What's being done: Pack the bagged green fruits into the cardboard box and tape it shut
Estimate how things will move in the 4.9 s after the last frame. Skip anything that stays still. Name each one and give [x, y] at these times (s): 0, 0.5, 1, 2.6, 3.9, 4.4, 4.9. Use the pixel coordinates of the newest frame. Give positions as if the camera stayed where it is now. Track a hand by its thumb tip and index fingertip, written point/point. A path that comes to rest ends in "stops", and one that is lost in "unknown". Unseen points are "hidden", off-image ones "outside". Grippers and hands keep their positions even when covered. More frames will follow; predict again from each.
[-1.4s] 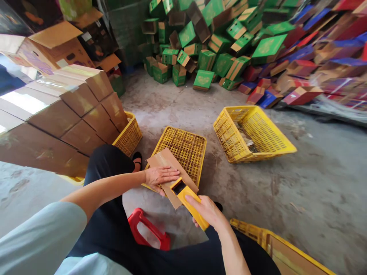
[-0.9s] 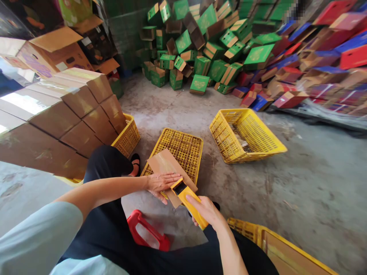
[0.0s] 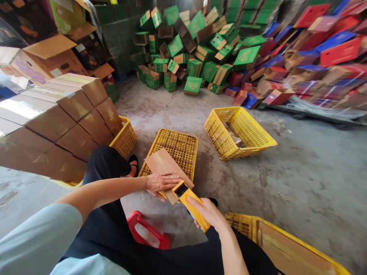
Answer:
small brown cardboard box: [168, 173] [164, 161] [166, 163] hidden [165, 170] [156, 172] [142, 173]
yellow tape dispenser: [192, 204] [188, 197] [184, 191] hidden [195, 201] [208, 213] [171, 173]
left hand: [166, 202]/[180, 184] [163, 182]/[175, 171] [165, 189]/[177, 171] unknown

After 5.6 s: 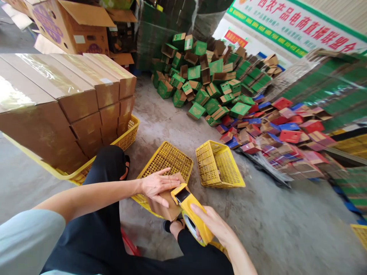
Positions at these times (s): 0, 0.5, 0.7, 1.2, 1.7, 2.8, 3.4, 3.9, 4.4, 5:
small brown cardboard box: [169, 200] [168, 196] [169, 198] [173, 201] [174, 198] [172, 197] [168, 208] [167, 205] [167, 206] [170, 208]
yellow tape dispenser: [193, 213] [204, 234] [208, 240] [206, 241] [202, 237] [195, 240] [187, 213] [172, 193] [175, 199] [176, 206]
left hand: [168, 208]/[181, 185] [167, 206]/[180, 185] [166, 209]/[180, 191] [164, 217]/[181, 195] [171, 224]/[188, 208] [179, 178]/[172, 177] [165, 173]/[163, 181] [160, 186]/[163, 174] [159, 196]/[163, 176] [158, 206]/[169, 184]
right hand: [190, 204]/[192, 220] [200, 219]/[202, 235] [206, 227]/[208, 241] [203, 227]/[204, 242] [204, 229]/[195, 239] [197, 233]/[192, 241] [184, 205]/[184, 216] [169, 183]/[171, 194] [172, 190]/[174, 201] [174, 195]/[175, 207]

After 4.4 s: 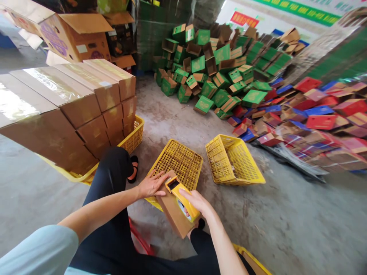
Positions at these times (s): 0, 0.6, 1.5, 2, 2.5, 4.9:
small brown cardboard box: [175, 206] [178, 208] [176, 206] [174, 193] [173, 195] [174, 182]
yellow tape dispenser: [182, 199] [184, 206] [191, 215] [189, 200] [190, 205] [197, 219]
left hand: [166, 196]/[169, 175] [166, 206]/[176, 183] [164, 211]/[178, 191] [166, 195]/[178, 180] [168, 199]/[179, 183] [170, 196]/[182, 187]
right hand: [179, 189]/[181, 201] [182, 194]/[184, 207] [188, 204]/[190, 218] [185, 188]/[185, 198] [189, 198]/[191, 210] [194, 208]/[195, 222]

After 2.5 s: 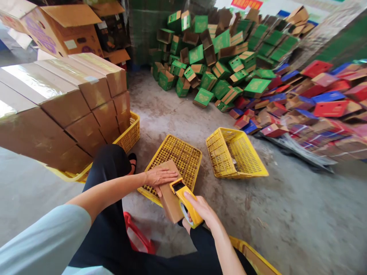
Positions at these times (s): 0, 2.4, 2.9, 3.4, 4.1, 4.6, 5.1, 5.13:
small brown cardboard box: [170, 192] [171, 179] [171, 181] stops
yellow tape dispenser: [186, 202] [193, 216] [195, 220] [198, 225] [198, 232] [197, 232] [197, 239] [197, 238]
left hand: [164, 196]/[176, 180] [166, 193]/[179, 183] [169, 203]/[183, 190] [169, 205]/[184, 191] [170, 210]/[186, 197] [173, 214]/[186, 205] stops
right hand: [185, 194]/[187, 207] [191, 205]/[192, 219] unknown

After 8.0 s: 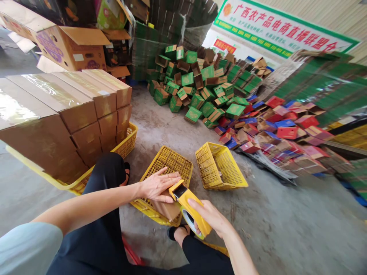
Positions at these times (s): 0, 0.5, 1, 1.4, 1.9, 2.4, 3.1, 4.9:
small brown cardboard box: [166, 199] [166, 191] [167, 192] [170, 191] [171, 190] [174, 190] [177, 191] [167, 208]
yellow tape dispenser: [190, 208] [200, 217] [198, 216] [198, 216] [197, 217] [197, 225] [196, 230] [173, 200]
left hand: [173, 203]/[183, 179] [167, 197]/[177, 175] [166, 200]/[179, 181] [169, 206]/[183, 185] [168, 215]/[185, 191] [171, 214]/[187, 192] [171, 215]/[189, 195] [161, 187]/[164, 177]
right hand: [187, 198]/[191, 212] [197, 206]/[199, 220] [195, 205]/[197, 220] [195, 205]/[196, 221] [196, 209]/[195, 220] [200, 219]/[194, 227] [200, 228]/[191, 234] [167, 187]/[169, 197]

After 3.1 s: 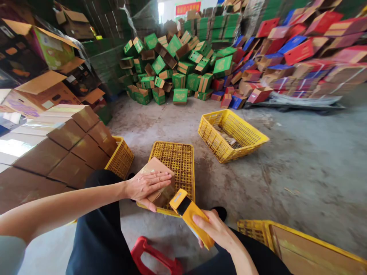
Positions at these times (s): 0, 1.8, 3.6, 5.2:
small brown cardboard box: [156, 183] [160, 205] hidden [154, 192]
yellow tape dispenser: [192, 217] [164, 193] hidden [169, 200]
left hand: [156, 212]/[172, 182] [146, 186]/[151, 174] unknown
right hand: [191, 215]/[191, 223] [155, 183]/[160, 192] unknown

